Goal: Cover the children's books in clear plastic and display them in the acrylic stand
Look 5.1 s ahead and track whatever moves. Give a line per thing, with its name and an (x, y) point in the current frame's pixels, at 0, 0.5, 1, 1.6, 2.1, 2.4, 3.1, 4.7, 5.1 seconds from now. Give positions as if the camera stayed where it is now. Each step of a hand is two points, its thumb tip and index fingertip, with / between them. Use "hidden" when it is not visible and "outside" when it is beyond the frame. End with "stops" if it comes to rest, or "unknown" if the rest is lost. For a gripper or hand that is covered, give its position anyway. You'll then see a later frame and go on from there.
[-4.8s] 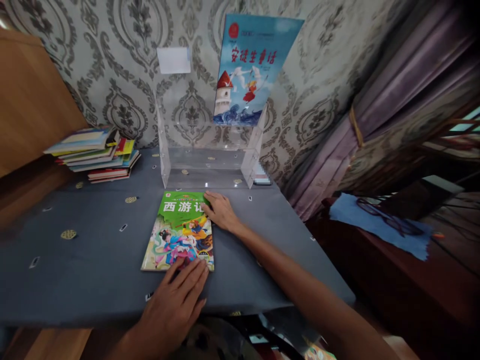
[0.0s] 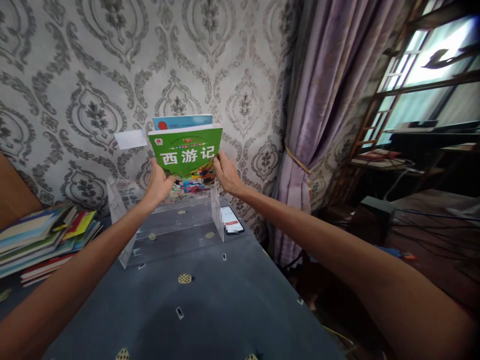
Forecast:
green Journey to the West book: (188, 161) (189, 172) stops
blue book with cream panel and barcode: (26, 228) (26, 228) (26, 228) (26, 228) (26, 228) (26, 228) (26, 228) (3, 239) (12, 234)
left hand: (170, 178)/(164, 163) (172, 182)/(166, 172) (171, 181)/(165, 176) (170, 180)/(165, 176) (171, 181)/(164, 177) (171, 180)/(164, 176) (170, 175)/(164, 175) (83, 226)/(73, 214) (43, 234)/(27, 230)
right hand: (213, 157)/(211, 161) (212, 167)/(209, 165) stops

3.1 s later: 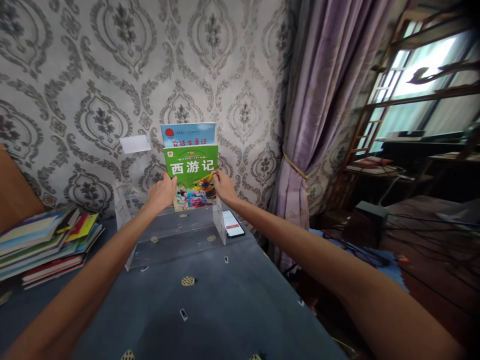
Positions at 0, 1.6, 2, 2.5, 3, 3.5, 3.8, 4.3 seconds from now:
blue book with cream panel and barcode: (27, 230) (14, 239) (19, 235) (21, 234) (40, 264) outside outside (146, 305)
left hand: (175, 179)/(168, 179) (90, 227)/(81, 215) (49, 235)/(33, 231) (27, 237)/(21, 247) (58, 291)/(51, 301) outside outside outside/(127, 330)

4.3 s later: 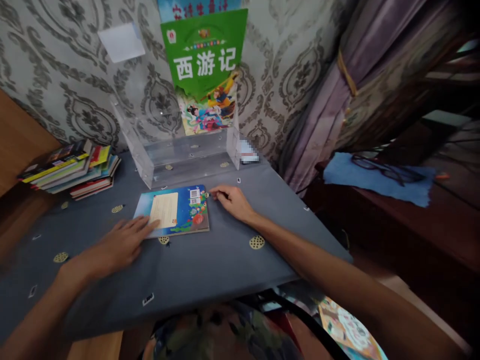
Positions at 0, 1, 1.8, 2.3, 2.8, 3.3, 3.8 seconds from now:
blue book with cream panel and barcode: (173, 211) (177, 204) stops
left hand: (140, 242)/(161, 224) (201, 215)/(201, 199) (199, 211)/(201, 201) (199, 211)/(200, 201) (201, 214)/(201, 201) (199, 212)/(200, 201) (201, 215)/(200, 201)
right hand: (216, 195)/(206, 194) (214, 195)/(203, 196) (221, 198)/(212, 203) (221, 201)/(212, 207) (222, 203)/(216, 211) stops

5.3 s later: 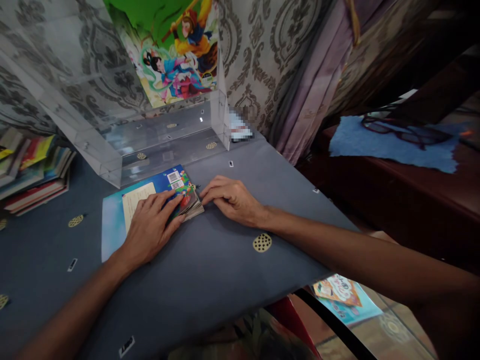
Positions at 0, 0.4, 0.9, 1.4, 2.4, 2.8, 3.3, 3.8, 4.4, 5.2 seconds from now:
right hand: (212, 195)/(202, 208) (211, 198)/(201, 211) (210, 202)/(202, 215) (212, 198)/(202, 209) (213, 196)/(202, 208) (212, 197)/(203, 210) (210, 202)/(203, 215) (215, 199)/(201, 205) (215, 199)/(201, 206) (212, 204)/(207, 218)

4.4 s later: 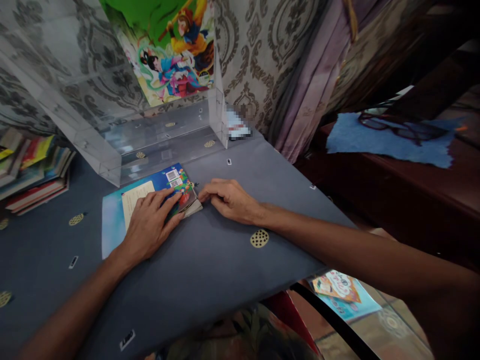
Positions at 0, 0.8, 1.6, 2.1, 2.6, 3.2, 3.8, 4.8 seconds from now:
right hand: (213, 196)/(199, 203) (210, 202)/(205, 215) (212, 198)/(200, 207) (208, 202)/(201, 215) (212, 199)/(192, 195) (211, 199)/(194, 199) (212, 199)/(194, 196) (209, 202)/(200, 214)

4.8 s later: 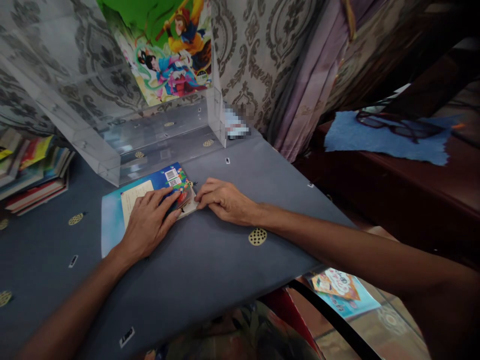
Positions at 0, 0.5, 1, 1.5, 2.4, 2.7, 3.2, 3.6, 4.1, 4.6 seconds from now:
left hand: (177, 209)/(181, 194) (178, 209)/(181, 194) (178, 209)/(180, 194) (178, 209)/(180, 194) (178, 209)/(179, 194) (177, 209)/(181, 193) (172, 206)/(180, 193) (180, 212)/(181, 193) (183, 217)/(192, 203) (187, 223)/(196, 208)
right hand: (207, 201)/(198, 213) (211, 198)/(192, 196) (212, 198)/(195, 198) (210, 197)/(193, 204) (211, 196)/(192, 199) (209, 198)/(196, 208) (211, 197)/(186, 192) (211, 197)/(189, 204) (207, 195)/(196, 207) (206, 203)/(199, 211)

